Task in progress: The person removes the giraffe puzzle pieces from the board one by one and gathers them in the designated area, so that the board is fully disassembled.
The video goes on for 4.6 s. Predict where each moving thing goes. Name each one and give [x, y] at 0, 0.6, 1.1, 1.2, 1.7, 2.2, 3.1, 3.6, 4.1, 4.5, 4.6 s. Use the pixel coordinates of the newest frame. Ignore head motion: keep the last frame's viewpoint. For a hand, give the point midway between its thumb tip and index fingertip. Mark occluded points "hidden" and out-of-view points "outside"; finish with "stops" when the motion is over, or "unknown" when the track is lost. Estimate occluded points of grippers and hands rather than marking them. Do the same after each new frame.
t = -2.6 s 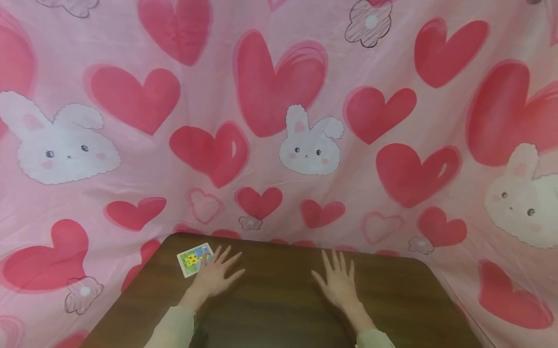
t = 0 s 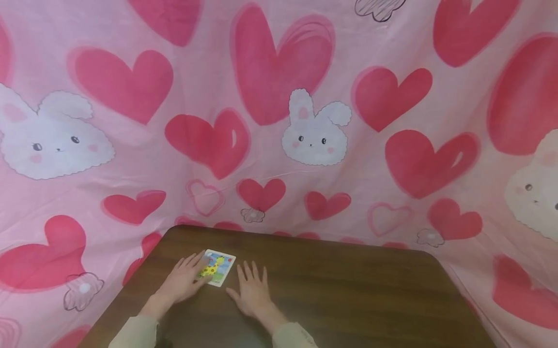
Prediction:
giraffe puzzle board: [215, 268] [224, 275] [226, 276] [228, 276] [233, 277] [243, 278] [266, 281] stops
blue and white corner puzzle piece: [212, 255] [217, 263] [219, 264] [221, 265] [226, 265] [236, 266] [257, 269] stops
blue and yellow giraffe head puzzle piece: [220, 258] [226, 265] [228, 266] [231, 267] [236, 267] [245, 268] [267, 271] stops
blue corner puzzle piece with red spot: [228, 261] [236, 267] [238, 268] [240, 268] [245, 269] [256, 270] [278, 272] hidden hidden hidden hidden
blue, green and yellow edge puzzle piece: hidden [215, 273] [217, 274] [220, 274] [224, 275] [233, 276] [256, 278] stops
yellow giraffe body puzzle piece: [215, 268] [224, 275] [226, 276] [228, 276] [232, 277] [243, 278] [266, 281] stops
left hand: [209, 273] [215, 282] [218, 282] [220, 282] [222, 282] [232, 284] [253, 286] [253, 286] unknown
right hand: [230, 280] [232, 279] [236, 281] [238, 281] [245, 282] [255, 285] [280, 287] [266, 274] [258, 275] stops

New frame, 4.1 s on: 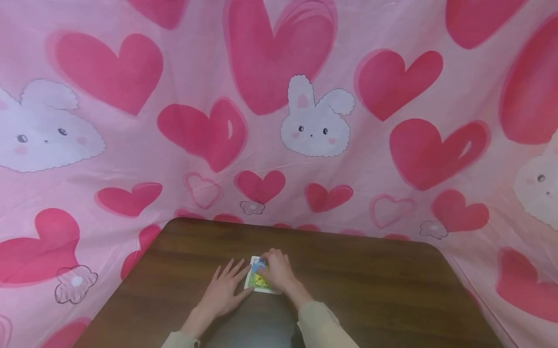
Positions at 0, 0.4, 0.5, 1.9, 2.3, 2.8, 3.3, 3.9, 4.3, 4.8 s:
blue and white corner puzzle piece: [256, 262] [256, 262] [256, 262] [258, 261] [262, 259] [295, 250] [314, 248] [313, 252] stops
right hand: [258, 269] [257, 269] [257, 269] [254, 267] [259, 262] [294, 253] [315, 249] [314, 253] [300, 254] [266, 268]

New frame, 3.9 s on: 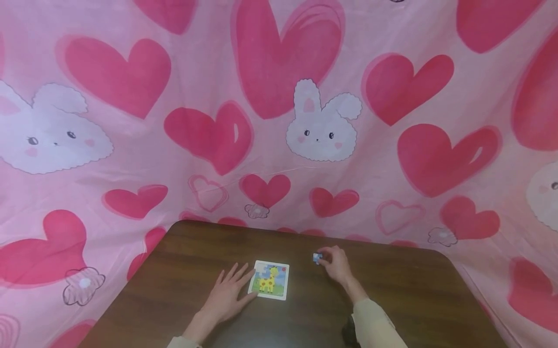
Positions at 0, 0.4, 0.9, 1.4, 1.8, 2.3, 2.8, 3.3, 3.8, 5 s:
blue and yellow giraffe head puzzle piece: [272, 269] [272, 269] [272, 269] [270, 268] [271, 268] [271, 268] [271, 267] [274, 268] [275, 269] [306, 260]
right hand: [318, 259] [304, 259] [270, 272] [264, 274] [264, 273] [265, 271] [266, 271] [268, 270] [269, 272] [305, 264]

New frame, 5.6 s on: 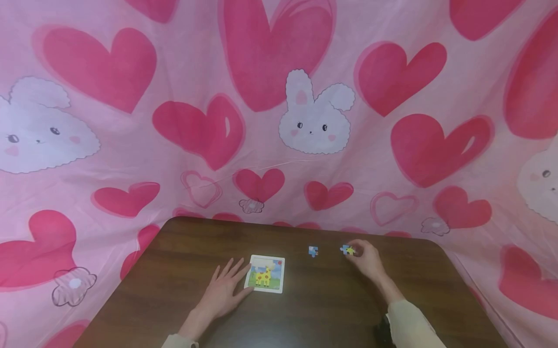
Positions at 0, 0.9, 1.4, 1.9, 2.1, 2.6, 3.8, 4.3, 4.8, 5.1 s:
right hand: [348, 254] [351, 255] [327, 257] [296, 262] [285, 265] [273, 268] [273, 266] [273, 267] [275, 268] [278, 265]

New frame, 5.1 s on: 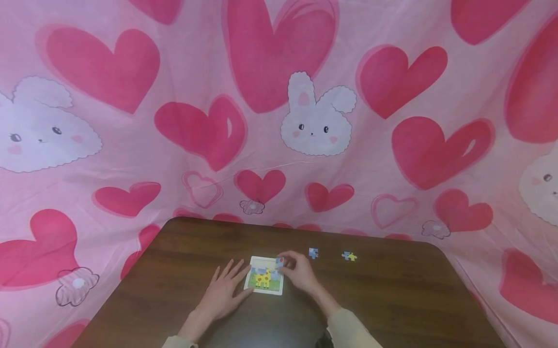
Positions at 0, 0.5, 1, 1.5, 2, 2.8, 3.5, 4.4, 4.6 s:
blue corner puzzle piece with red spot: [281, 262] [306, 257] [348, 253] [379, 259] [382, 261] stops
right hand: [277, 266] [304, 258] [349, 255] [381, 259] [386, 261] [301, 268] [259, 278] stops

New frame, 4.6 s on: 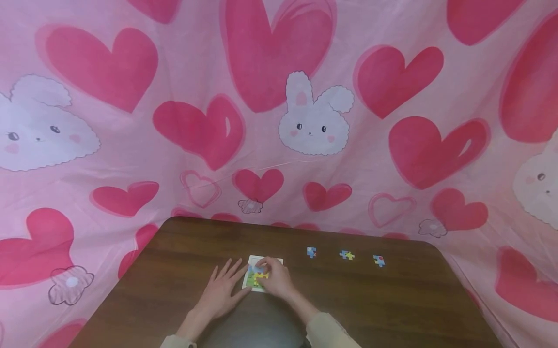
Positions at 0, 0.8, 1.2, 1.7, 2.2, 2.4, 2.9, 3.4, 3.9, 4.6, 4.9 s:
blue, green and yellow edge puzzle piece: [256, 272] [258, 272] [260, 272] [283, 270] [310, 275] [312, 276] [309, 276] stops
right hand: [256, 277] [255, 276] [256, 276] [283, 275] [312, 281] [314, 282] [296, 275] [264, 273] [261, 275] stops

